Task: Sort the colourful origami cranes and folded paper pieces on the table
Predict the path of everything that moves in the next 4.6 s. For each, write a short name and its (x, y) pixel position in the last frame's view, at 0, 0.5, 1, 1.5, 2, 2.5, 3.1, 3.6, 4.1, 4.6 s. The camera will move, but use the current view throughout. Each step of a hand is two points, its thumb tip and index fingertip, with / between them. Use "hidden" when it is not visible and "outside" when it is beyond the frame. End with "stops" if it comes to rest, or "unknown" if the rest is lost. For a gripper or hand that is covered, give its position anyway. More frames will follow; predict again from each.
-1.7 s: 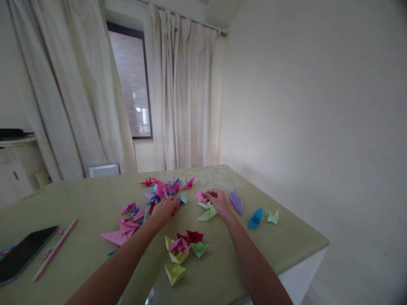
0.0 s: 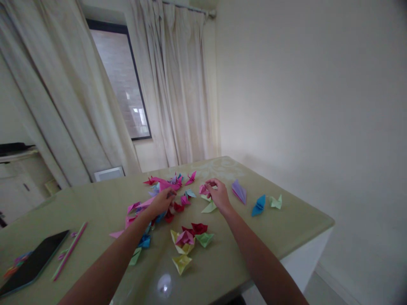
small pink origami crane: (205, 190) (205, 189) (204, 189) (206, 188) (199, 211) (192, 209) (209, 187) (195, 200) (189, 197) (237, 178)
red paper boat: (177, 207) (184, 222) (188, 226) stops
pink paper plane: (160, 203) (160, 203) (160, 203) (160, 203) (160, 203) (160, 203) (161, 210) (167, 188) (160, 195) (165, 197)
left hand: (175, 199)/(177, 198) (173, 218)/(178, 216) (180, 212)/(182, 213) (187, 203)/(183, 202) (174, 220)/(173, 225) (159, 206)/(163, 201) (154, 201)/(158, 203) (168, 190)/(169, 199) (165, 200)/(168, 209) (167, 201)/(171, 208)
right hand: (205, 183)/(206, 184) (206, 183)/(206, 184) (206, 182)/(206, 182) (207, 182)/(207, 182) (196, 205)/(194, 201) (194, 209)/(191, 205) (212, 188)/(210, 182) (198, 198)/(196, 197) (194, 194)/(195, 193) (247, 176)/(247, 174)

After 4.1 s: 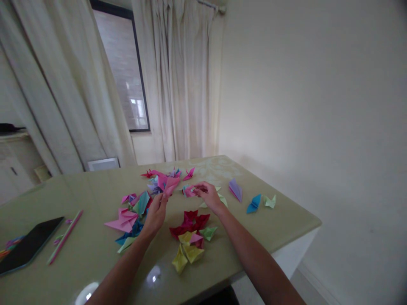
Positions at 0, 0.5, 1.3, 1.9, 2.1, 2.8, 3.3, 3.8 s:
small pink origami crane: (189, 191) (238, 176) (275, 202) stops
pink paper plane: (170, 186) (174, 187) (192, 205) (182, 203) (181, 202) (236, 174) (234, 179) (229, 183)
left hand: (166, 192)/(168, 201) (168, 194)/(171, 201) (185, 206)/(179, 203) (182, 205)/(180, 203) (182, 204)/(180, 201) (181, 203)/(180, 195) (171, 197)/(170, 191) (162, 193)/(160, 186)
right hand: (194, 189)/(195, 188) (247, 174)/(247, 173) (282, 196)/(283, 194) (189, 205)/(190, 207) (189, 202)/(188, 203) (238, 176)/(238, 180) (237, 179)/(236, 181) (232, 183)/(233, 184)

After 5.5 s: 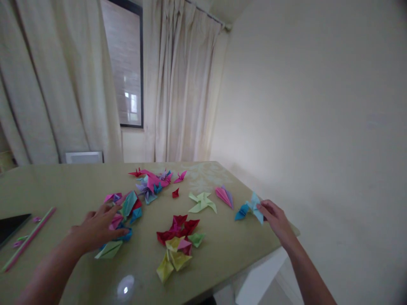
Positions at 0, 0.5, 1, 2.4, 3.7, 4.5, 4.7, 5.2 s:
light blue origami crane: (255, 207) (251, 217) (250, 213) (252, 217) stops
blue paper boat: hidden hidden hidden hidden (176, 214) (185, 224) stops
blue paper boat: (102, 243) (102, 243) (102, 243) (102, 243) hidden (178, 204) (177, 207) (178, 218)
small blue folded paper piece: (135, 215) (135, 215) (135, 215) (135, 215) (135, 215) (149, 212) (151, 211) (155, 210)
wide pink paper plane: (116, 222) (122, 216) (112, 210) (75, 234) stops
left hand: (125, 219)/(122, 203) (125, 217)/(127, 213) (120, 215)/(119, 206) (144, 222)/(146, 220) (118, 239)/(126, 229) (153, 205)/(160, 200) (148, 213)/(156, 204) (160, 213)/(162, 207)
right hand: (256, 205)/(258, 208) (256, 216)/(255, 215) (254, 213)/(257, 209) (180, 215)/(179, 212) (178, 203)/(180, 210) (175, 202)/(177, 203) (179, 198)/(178, 203) (176, 202)/(176, 207)

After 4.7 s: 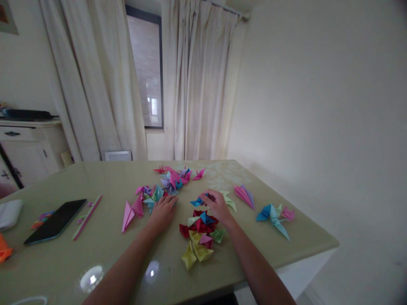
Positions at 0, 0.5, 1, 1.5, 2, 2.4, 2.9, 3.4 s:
blue paper boat: (198, 202) (199, 212) stops
small blue folded paper piece: (177, 203) (179, 203) (189, 200) (189, 200) (212, 196) (211, 209) stops
red paper plane: (165, 196) (165, 196) (165, 196) (165, 196) (165, 196) (165, 196) (165, 196) (159, 181)
left hand: (172, 206)/(178, 199) (182, 206)/(183, 201) (189, 202)/(190, 196) (187, 200)/(188, 198) (159, 205)/(159, 202) (163, 201)/(165, 190) (171, 204)/(168, 203) (161, 195)/(161, 197)
right hand: (200, 194)/(199, 198) (197, 197)/(197, 202) (193, 203)/(192, 198) (195, 200)/(195, 200) (214, 189)/(213, 190) (209, 192)/(207, 192) (204, 195)/(203, 196) (203, 194)/(202, 194)

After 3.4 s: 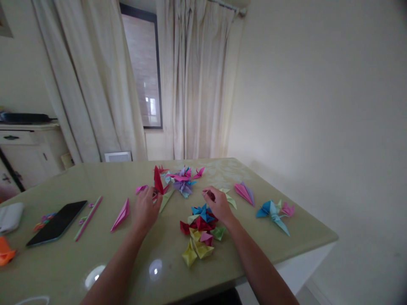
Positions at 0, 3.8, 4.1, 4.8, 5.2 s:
red paper plane: (158, 180) (237, 184) stops
pale green paper plane: (166, 200) (166, 200) (166, 200) (187, 183) (205, 177)

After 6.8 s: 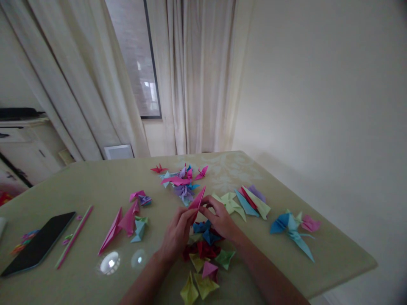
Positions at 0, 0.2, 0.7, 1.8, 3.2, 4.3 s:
pink paper plane: (198, 202) (209, 198) (259, 187) (271, 200) stops
purple origami crane: (184, 193) (184, 193) (188, 194) (202, 197) (273, 230) (278, 229)
large magenta origami crane: (178, 180) (178, 180) (178, 180) (178, 180) (175, 184) (194, 185)
left hand: (191, 218)/(197, 211) (183, 212)/(187, 201) (187, 200)/(186, 191) (186, 200)/(183, 192) (173, 191)/(168, 185) (188, 185)/(189, 179)
right hand: (198, 207)/(195, 206) (214, 193)/(212, 193) (258, 182)/(255, 181) (207, 200)/(206, 195) (260, 230)/(266, 212) (210, 188)/(209, 181)

